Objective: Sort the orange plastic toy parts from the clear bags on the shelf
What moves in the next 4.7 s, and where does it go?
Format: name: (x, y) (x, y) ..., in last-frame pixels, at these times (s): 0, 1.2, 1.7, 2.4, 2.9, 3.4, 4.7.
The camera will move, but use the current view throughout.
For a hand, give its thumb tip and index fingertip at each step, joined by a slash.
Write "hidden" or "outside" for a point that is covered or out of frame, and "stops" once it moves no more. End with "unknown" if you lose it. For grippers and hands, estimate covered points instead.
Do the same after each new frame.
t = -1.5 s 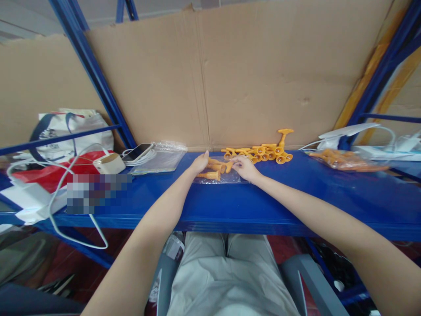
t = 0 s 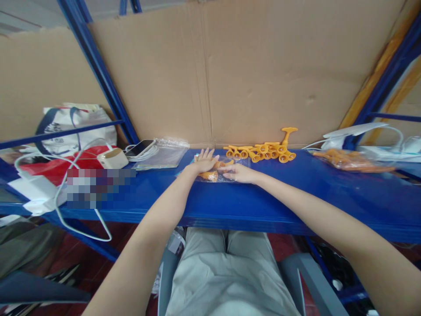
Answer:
orange plastic toy part: hidden hidden (257, 155) (262, 144) (248, 171) (234, 169) (232, 173)
right hand: (220, 176)/(214, 173) (237, 164)/(227, 166) (251, 159)/(253, 154) (255, 142)/(256, 132) (237, 173)/(239, 175) (230, 173)/(231, 170) (245, 166)/(242, 172)

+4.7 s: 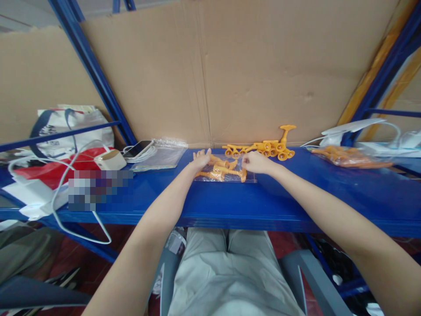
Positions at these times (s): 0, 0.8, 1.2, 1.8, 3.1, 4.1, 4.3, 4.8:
clear plastic bag with colorful header: (222, 171) (220, 169) (217, 165) stops
orange plastic toy part: (231, 172) (220, 169) hidden hidden hidden hidden hidden hidden
orange plastic toy part: hidden hidden hidden hidden hidden (235, 152) (235, 152) (240, 137)
left hand: (208, 148)/(205, 148) (206, 150)/(202, 150) (201, 150)/(195, 149) stops
right hand: (244, 165)/(242, 171) (234, 173)/(225, 169) (253, 151)/(244, 149) (248, 160)/(241, 155) (235, 153)/(235, 155) (236, 154)/(228, 155) (235, 157)/(230, 157) (240, 138)/(234, 137)

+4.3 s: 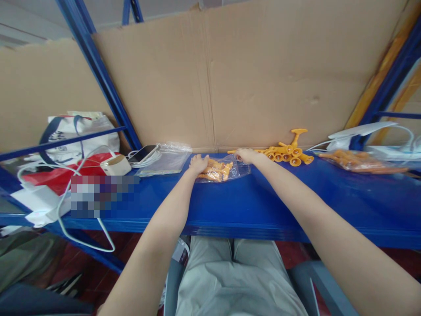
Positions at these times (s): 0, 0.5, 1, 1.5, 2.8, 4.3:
clear plastic bag with colorful header: (221, 169) (222, 169) (226, 168) (228, 168) (230, 169) (234, 170)
orange plastic toy part: (240, 156) (245, 141) (261, 157) (263, 168) (247, 166) (245, 167)
left hand: (206, 155)/(201, 156) (207, 155)/(202, 155) (210, 154)/(208, 153) (213, 151)/(213, 149) unknown
right hand: (240, 161)/(235, 161) (245, 142)/(239, 142) (265, 157)/(259, 156) (266, 161)/(256, 161) (248, 168)/(248, 169) (253, 166)/(254, 164)

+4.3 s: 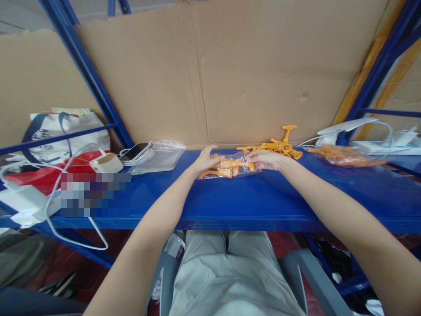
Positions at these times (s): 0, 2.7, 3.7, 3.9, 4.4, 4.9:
clear plastic bag with colorful header: (227, 166) (227, 165) (224, 164) (224, 166) (223, 172) (224, 177)
orange plastic toy part: (237, 163) (227, 162) hidden hidden hidden hidden
left hand: (223, 157)/(220, 148) (218, 150)/(213, 150) unknown
right hand: (245, 162)/(246, 160) (237, 163)/(238, 166) (245, 157)/(247, 161) (245, 158)/(246, 162) (243, 158)/(242, 162) (245, 154)/(249, 157)

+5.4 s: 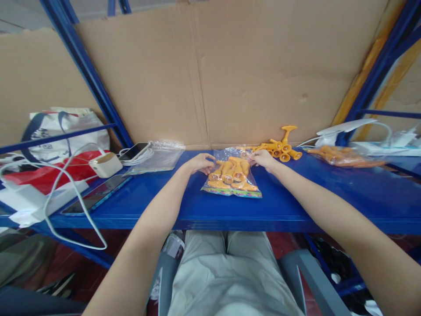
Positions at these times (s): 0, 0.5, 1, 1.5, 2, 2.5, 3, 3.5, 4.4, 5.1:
left hand: (216, 167)/(216, 160) (218, 160)/(216, 158) (215, 159)/(212, 157) (213, 160)/(213, 157) (212, 161)/(213, 158) (207, 160)/(212, 164) (208, 158)/(213, 160) (214, 155)/(221, 157) (201, 145)/(203, 137) (209, 147)/(209, 139)
right hand: (247, 158)/(248, 160) (243, 157)/(246, 157) (244, 157)/(245, 155) (247, 160)/(246, 156) (249, 161)/(248, 157) (248, 158)/(246, 162) (238, 157)/(245, 161) (237, 156)/(239, 162) unknown

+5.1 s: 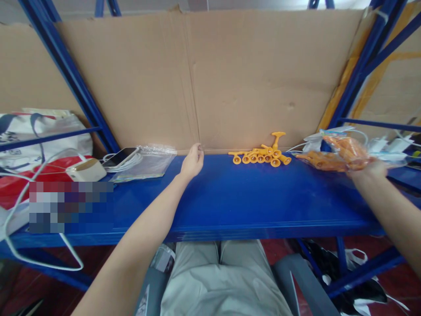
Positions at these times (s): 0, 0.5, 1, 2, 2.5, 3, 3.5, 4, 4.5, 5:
empty clear plastic bag: (146, 164) (146, 164) (146, 164) (146, 164) (146, 163) (147, 164) (179, 144) (208, 165) stops
orange plastic toy part: (241, 154) (241, 154) (241, 154) (241, 154) (241, 154) (241, 154) (241, 153) (240, 157) (241, 151) (244, 144)
left hand: (201, 152)/(201, 144) (202, 153)/(202, 145) (202, 153)/(203, 145) (192, 167)/(188, 161) (177, 166)/(168, 164) (176, 166)/(169, 164) (189, 162)/(195, 153) (194, 167)/(206, 161) (193, 168)/(203, 165) (196, 169)/(204, 168)

